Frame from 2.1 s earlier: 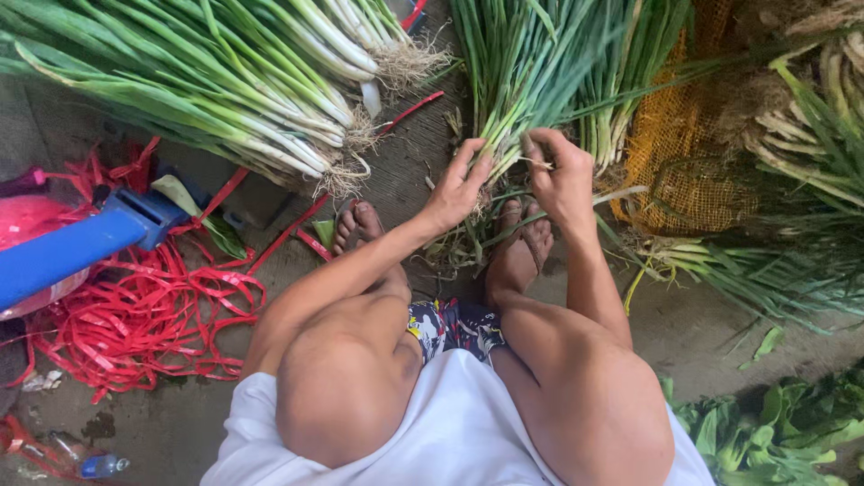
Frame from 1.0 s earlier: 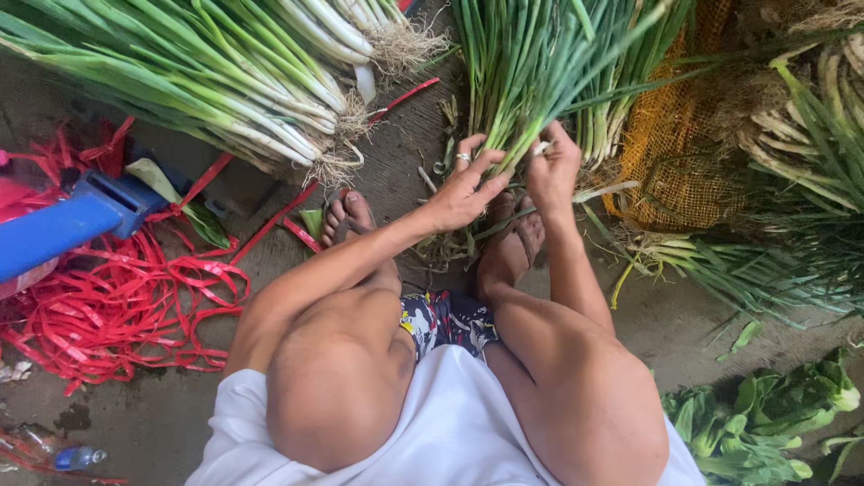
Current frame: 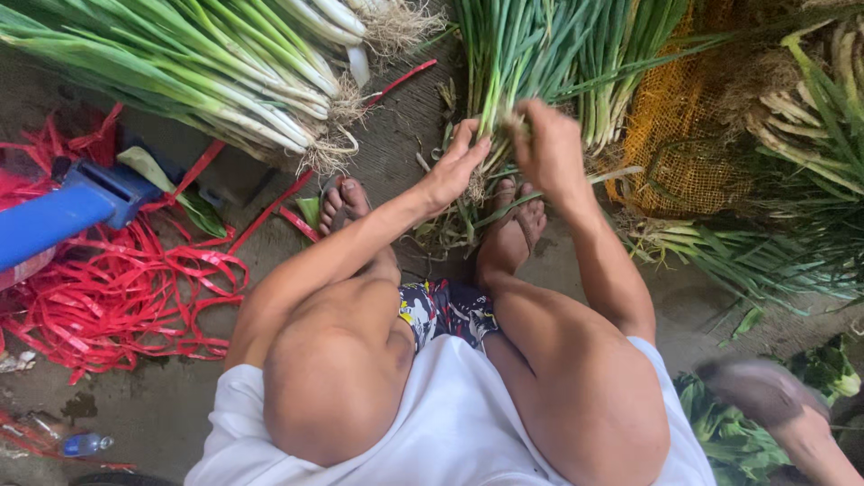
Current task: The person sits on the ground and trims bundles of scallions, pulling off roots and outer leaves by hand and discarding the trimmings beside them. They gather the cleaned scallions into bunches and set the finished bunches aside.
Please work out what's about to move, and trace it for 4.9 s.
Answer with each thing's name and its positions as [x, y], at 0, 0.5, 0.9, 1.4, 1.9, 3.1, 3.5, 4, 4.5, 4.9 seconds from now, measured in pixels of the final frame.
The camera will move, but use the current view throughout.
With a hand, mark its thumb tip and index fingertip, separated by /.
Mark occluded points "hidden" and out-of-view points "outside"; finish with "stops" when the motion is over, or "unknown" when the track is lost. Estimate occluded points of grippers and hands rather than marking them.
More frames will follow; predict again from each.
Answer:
bunch of green scallions: [517, 57] [524, 62] [523, 52] [524, 51] [525, 42] [530, 57] [530, 55] [533, 34] [532, 46] [528, 41]
left hand: [485, 141]/[490, 135] [487, 129]/[494, 123] [492, 135]/[493, 127] [489, 126]/[491, 114] [497, 132]/[484, 114] [473, 114]/[475, 108] [475, 116]/[473, 103] [488, 128]/[488, 116] [489, 154]/[477, 122] [487, 149]/[476, 120]
right hand: [517, 124]/[516, 116] [489, 215]/[481, 208] [550, 55]/[558, 42] [504, 132]/[506, 133] [524, 193]/[507, 166] [510, 132]/[511, 123] [504, 124]/[506, 111] [519, 140]/[512, 119] [522, 148]/[523, 131] [516, 143]/[515, 128]

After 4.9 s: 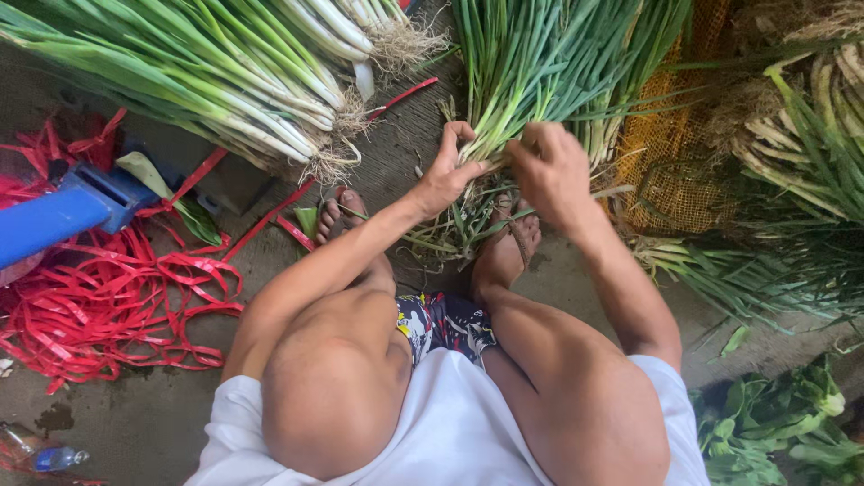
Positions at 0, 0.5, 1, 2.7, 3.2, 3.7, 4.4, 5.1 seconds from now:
bunch of green scallions: [527, 65] [533, 73] [587, 64] hidden [281, 44] stops
bunch of green scallions: hidden hidden [471, 49] [471, 49] [471, 49] [482, 109] [532, 85] [519, 96]
left hand: [484, 166]/[474, 138] [490, 156]/[472, 118] [517, 206]/[522, 203] unknown
right hand: [513, 161]/[512, 146] [499, 222]/[498, 228] [548, 134]/[537, 119] [410, 330]/[332, 274] [404, 350]/[390, 319] [460, 155]/[498, 126] [537, 142]/[520, 149] [501, 157]/[505, 138]

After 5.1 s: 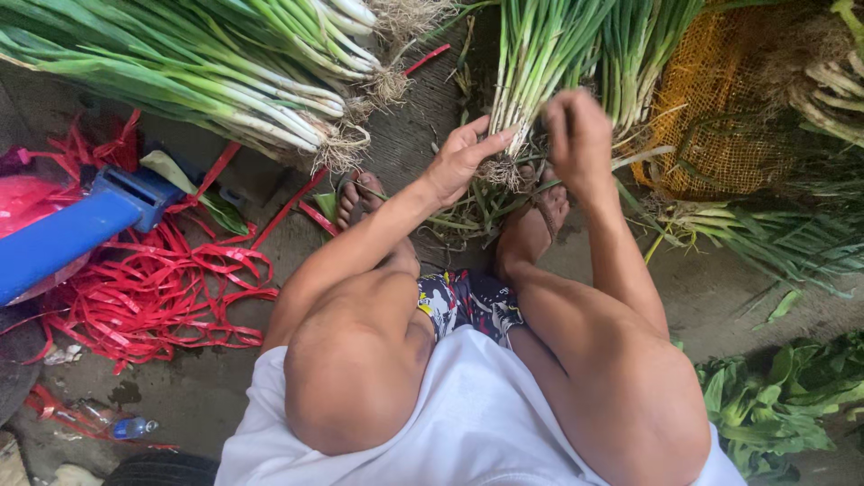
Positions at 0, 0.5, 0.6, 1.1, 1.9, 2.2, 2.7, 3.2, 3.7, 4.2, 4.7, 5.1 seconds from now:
bunch of green scallions: [540, 51] [531, 43] [531, 41] [514, 36] [531, 30] [537, 3] outside outside outside outside [531, 4] [525, 11]
left hand: [506, 136]/[519, 124] [503, 131]/[512, 116] [499, 133]/[512, 119] [496, 118]/[501, 100] [508, 139]/[505, 111] [505, 130]/[496, 109] [495, 130]/[490, 111] [496, 130]/[490, 107] [502, 126]/[495, 98] [496, 119]/[496, 98] [479, 112]/[490, 101] [472, 94]/[488, 88]
right hand: [521, 123]/[525, 101] [530, 201]/[524, 190] [537, 158]/[531, 145] [549, 332]/[554, 319] [515, 87]/[522, 93] [525, 56]/[528, 64] [548, 30]/[555, 25] [527, 42]/[527, 44] [540, 49]/[535, 57] [548, 64]/[555, 59] [508, 109]/[507, 103] [481, 291]/[467, 238]

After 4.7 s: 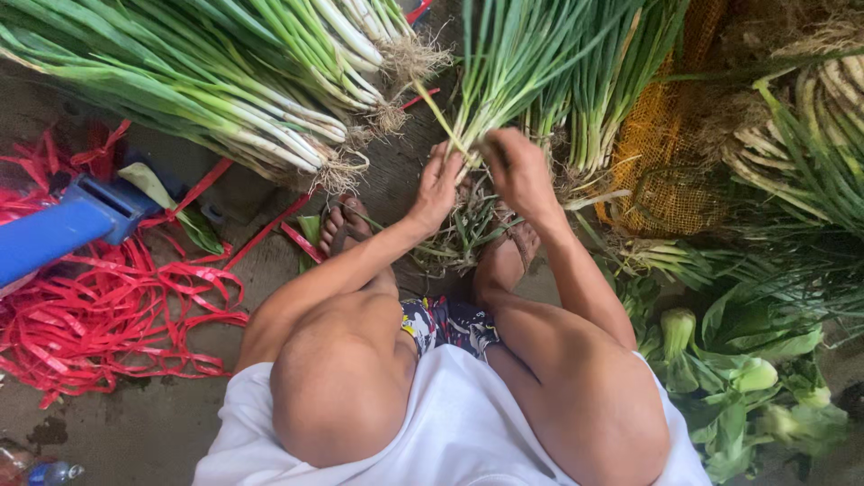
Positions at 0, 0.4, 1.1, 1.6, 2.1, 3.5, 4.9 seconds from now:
bunch of green scallions: [506, 68] [500, 72] [495, 100] [490, 97] [484, 94] [454, 97] [447, 101]
left hand: [458, 154]/[468, 145] [453, 138]/[466, 133] [481, 182]/[486, 160] [468, 171]/[479, 154] [462, 168]/[471, 147] [462, 181]/[470, 170] [468, 180]/[473, 169]
right hand: [485, 153]/[484, 148] [470, 311]/[458, 261] [498, 162]/[523, 138] [498, 156]/[501, 130] [472, 154]/[484, 135] [534, 170]/[546, 151] [498, 152]/[500, 147]

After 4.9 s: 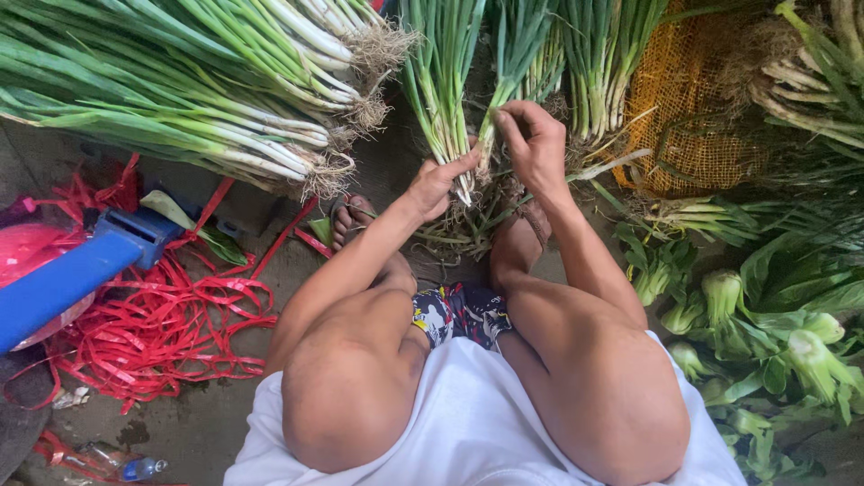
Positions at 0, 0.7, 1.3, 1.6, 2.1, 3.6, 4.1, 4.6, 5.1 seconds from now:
bunch of green scallions: [443, 74] [436, 73] [431, 81] [426, 78] [462, 82] [462, 79] [463, 81] [457, 65] [462, 55]
left hand: [475, 155]/[480, 142] [470, 137]/[477, 126] [464, 142]/[473, 138] [461, 137]/[471, 132] [488, 185]/[491, 161] [473, 170]/[490, 160] [462, 177]/[499, 162] [457, 171]/[493, 160] [461, 163]/[495, 162]
right hand: [502, 120]/[505, 115] [493, 228]/[487, 209] [485, 157]/[489, 154] [488, 308]/[496, 282] [487, 231]/[532, 178] [500, 72]/[513, 58] [507, 77]/[505, 44] [501, 81]/[498, 46] [513, 154]/[516, 154]

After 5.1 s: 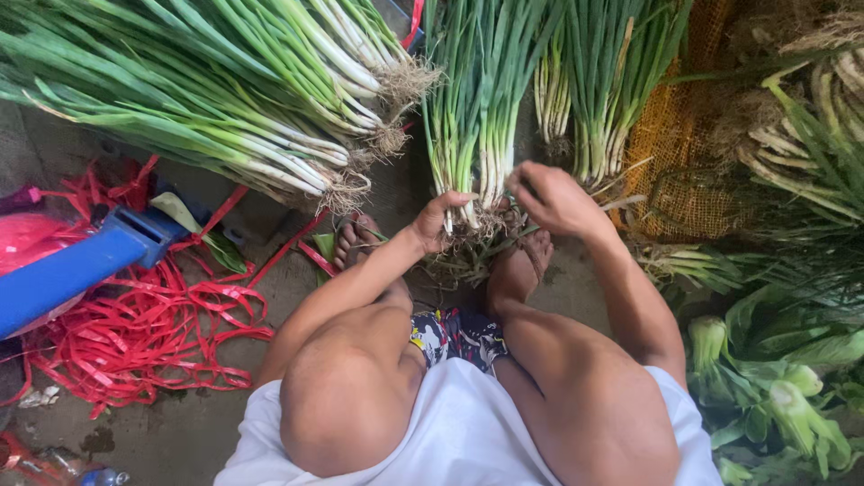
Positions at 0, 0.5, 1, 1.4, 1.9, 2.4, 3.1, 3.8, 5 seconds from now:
bunch of green scallions: [475, 97] [480, 124] [482, 117] [479, 111] [488, 106] [486, 107] [501, 83] outside [345, 9]
left hand: [466, 195]/[498, 197] [465, 212]/[502, 216] [477, 198]/[511, 198] [471, 199]/[490, 202] [495, 210]/[498, 191] [496, 211]/[500, 191] [529, 198]/[534, 193] [290, 156]/[204, 110] [240, 78]/[178, 26]
right hand: [516, 192]/[519, 192] [476, 330]/[473, 303] [501, 374]/[487, 332] [509, 361]/[514, 326] [499, 238]/[503, 218] [506, 178]/[512, 157] [539, 158]/[523, 149] [514, 34]/outside [409, 135]/[409, 82]

